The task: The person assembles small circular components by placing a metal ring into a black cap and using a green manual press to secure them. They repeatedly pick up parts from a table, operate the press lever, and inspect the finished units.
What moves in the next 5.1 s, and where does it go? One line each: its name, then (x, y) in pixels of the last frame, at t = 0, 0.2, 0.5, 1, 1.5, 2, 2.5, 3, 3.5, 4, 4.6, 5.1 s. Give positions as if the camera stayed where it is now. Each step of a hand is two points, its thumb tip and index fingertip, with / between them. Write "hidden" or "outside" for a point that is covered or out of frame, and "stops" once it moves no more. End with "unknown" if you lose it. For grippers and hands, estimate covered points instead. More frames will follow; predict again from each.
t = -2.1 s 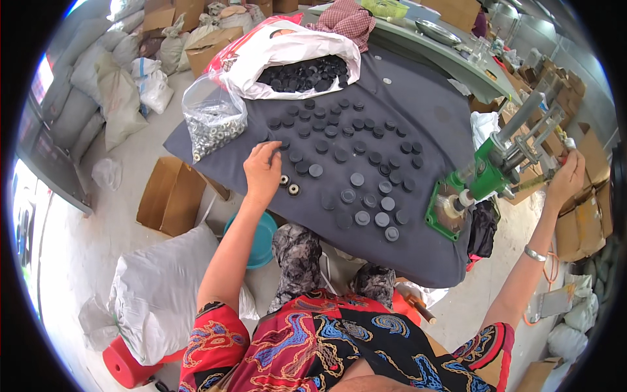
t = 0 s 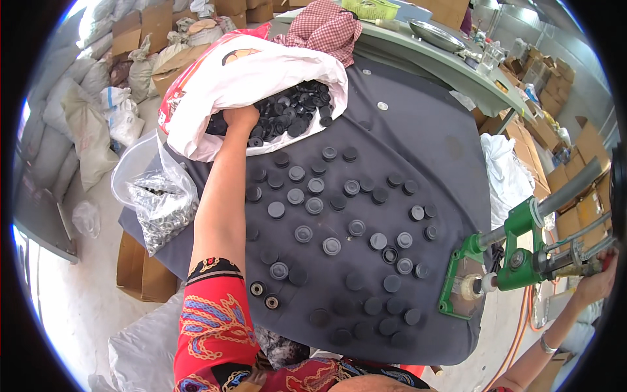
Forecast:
press lever with red knob: (582, 269) (576, 270) (571, 257) (582, 272) stops
small stack of black caps: hidden hidden (262, 128) (269, 285) (308, 345) (320, 358) (278, 338) (254, 330) (256, 330) (256, 326) (266, 334) (253, 329)
round black cap: hidden hidden hidden hidden hidden hidden (313, 318) (254, 221) hidden hidden hidden hidden
left hand: (255, 107)/(246, 96) (260, 109)/(253, 100) (252, 124)/(254, 119) (248, 279)/(265, 273) (288, 334)/(300, 326) (306, 349)/(317, 339) (261, 330)/(279, 321) (242, 328)/(254, 315) (244, 327)/(257, 314) (246, 320)/(256, 312) (275, 330)/(272, 321) (255, 327)/(257, 315)

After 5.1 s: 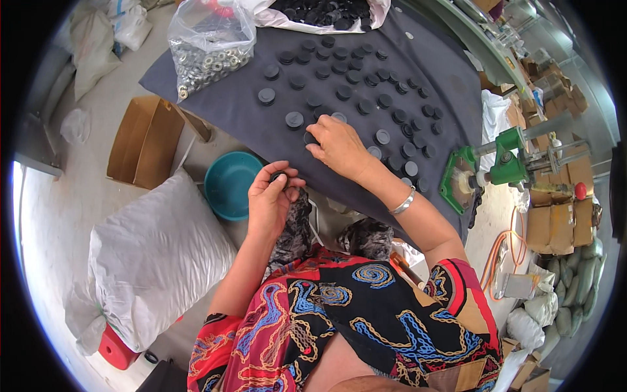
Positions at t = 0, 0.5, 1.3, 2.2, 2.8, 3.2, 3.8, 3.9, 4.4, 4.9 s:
press lever with red knob: (556, 191) (556, 191) (556, 191) (547, 176) (540, 174) (542, 174) (541, 172) (542, 172) (543, 176) (531, 209)
round black cap: hidden hidden hidden (418, 180) (426, 175) (457, 177) (462, 175) stops
left hand: (282, 174)/(285, 163) (263, 165)/(286, 155) (281, 171)/(295, 160) (413, 186)/(421, 176) (424, 178)/(441, 158) (453, 173)/(470, 147) (458, 178)/(477, 145) (459, 180)/(476, 145) (458, 180)/(468, 142) (460, 180)/(467, 143)
right hand: (311, 148)/(312, 131) (292, 180)/(287, 160) (330, 39)/(327, 36) (581, 176)/(583, 168) (583, 156)/(578, 154) (584, 159)/(577, 159) (582, 158)/(575, 157) (582, 158)/(575, 157) (584, 164)/(577, 165) (554, 228)/(546, 227)

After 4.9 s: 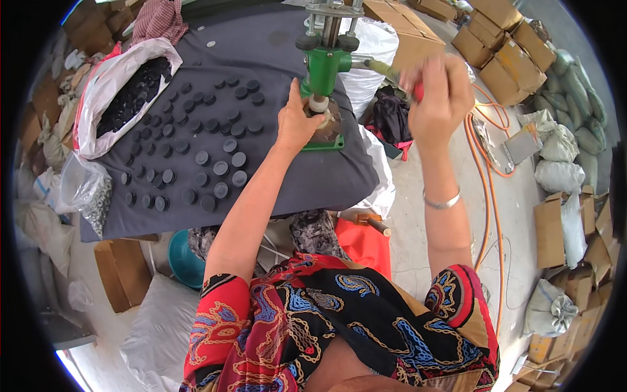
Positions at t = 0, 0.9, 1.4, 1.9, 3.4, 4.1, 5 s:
press lever with red knob: (391, 73) (394, 50) (393, 44) (391, 37) (393, 48) stops
round black cap: hidden (245, 177) (297, 121) (312, 109) hidden hidden hidden
round black cap: hidden hidden hidden hidden hidden (242, 174) (269, 156)
left hand: (321, 117)/(295, 81) (238, 186)/(246, 167) (294, 131)/(294, 114) (311, 119)/(306, 98) (260, 145)/(259, 129) (243, 182)/(246, 163) (269, 166)/(269, 140)
right hand: (429, 61)/(418, 71) outside/(420, 6) outside outside outside/(421, 7) outside/(421, 3) outside/(414, 5)

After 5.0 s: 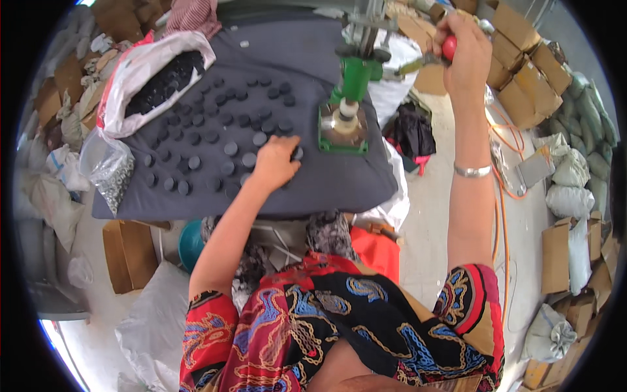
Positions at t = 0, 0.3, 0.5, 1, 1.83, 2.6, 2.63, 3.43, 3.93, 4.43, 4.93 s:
press lever with red knob: (420, 63) (425, 62) (422, 59) (422, 52) (408, 116) (421, 60) (423, 59) (412, 104) (416, 85) (423, 65) (423, 70)
round black cap: (297, 153) (297, 146) (313, 127) (342, 115) hidden hidden hidden hidden hidden hidden hidden
round black cap: hidden hidden hidden hidden hidden (328, 123) (333, 121) (340, 116) hidden hidden hidden
round black cap: hidden hidden hidden hidden hidden hidden hidden hidden hidden (327, 120) (344, 114)
left hand: (296, 163)/(298, 138) (301, 154)/(299, 124) (316, 136)/(310, 101) (340, 123)/(332, 85) (296, 124)/(294, 101) (326, 133)/(324, 104) (329, 129)/(326, 100) (349, 122)/(332, 90) (291, 132)/(291, 126) (329, 129)/(324, 100) (349, 121)/(335, 90)
right hand: (453, 14)/(442, 27) (455, 17)/(444, 29) (451, 9)/(443, 20) outside/(440, 5) (413, 151)/(410, 158) (454, 10)/(448, 24) (453, 10)/(447, 24) (431, 131)/(420, 139) (446, 71)/(434, 87) (457, 19)/(450, 34) (459, 31)/(445, 42)

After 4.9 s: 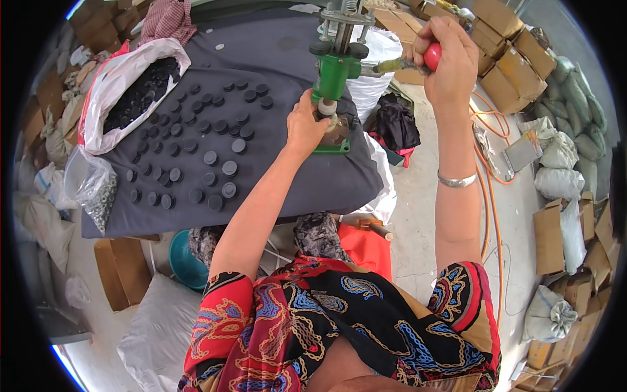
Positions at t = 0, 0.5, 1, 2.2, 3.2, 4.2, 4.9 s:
press lever with red knob: (399, 65) (384, 109) (398, 66) (392, 86) (390, 75) (397, 65) (398, 53)
round black cap: (238, 145) (238, 145) (255, 143) (318, 116) hidden hidden hidden
round black cap: hidden hidden hidden hidden hidden (276, 179) (310, 120)
left hand: (327, 121)/(309, 90) (284, 124)/(281, 107) (254, 147)/(249, 140) (325, 122)/(309, 97) (233, 196)/(228, 186) (279, 188)/(276, 169) (312, 129)/(306, 106)
right hand: (436, 21)/(421, 34) (392, 149)/(389, 156) (431, 20)/(416, 34) (429, 76)/(414, 89) (430, 49)/(418, 64) (438, 23)/(423, 31) outside/(424, 11)

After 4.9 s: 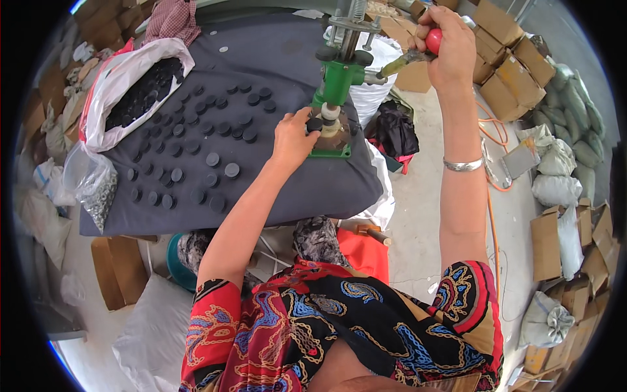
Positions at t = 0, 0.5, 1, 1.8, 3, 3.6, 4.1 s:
press lever with red knob: (404, 61) (401, 81) (392, 110) (407, 68) (402, 72) (390, 114) (405, 72)
round black cap: (218, 203) (218, 203) (233, 192) (260, 173) (324, 120) hidden hidden
round black cap: (232, 170) (232, 170) (232, 170) (232, 170) (232, 170) (232, 170) (259, 170)
left hand: (316, 133)/(310, 110) (326, 127)/(316, 101) (241, 151)/(237, 134) (267, 182)/(258, 158) (334, 127)/(316, 97) (293, 145)/(285, 120) (262, 177)/(259, 159)
right hand: (439, 9)/(430, 21) (438, 53)/(426, 68) (408, 133)/(401, 142) (444, 23)/(432, 31) (442, 34)/(429, 47) (400, 148)/(396, 155) (439, 30)/(428, 41)

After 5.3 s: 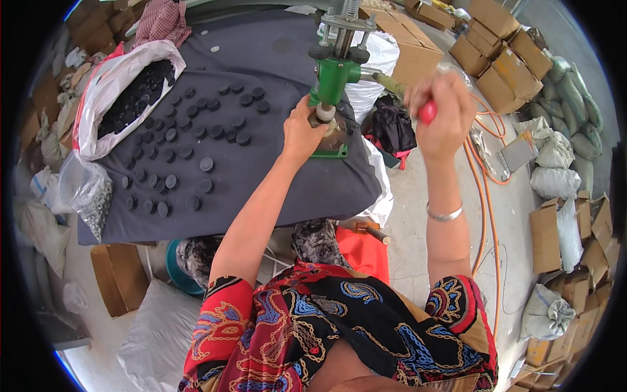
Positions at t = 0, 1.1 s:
press lever with red knob: (397, 88) (401, 72)
left hand: (324, 126)/(307, 97) (239, 171)/(227, 149)
right hand: (434, 84)/(423, 100) (440, 29)/(428, 39)

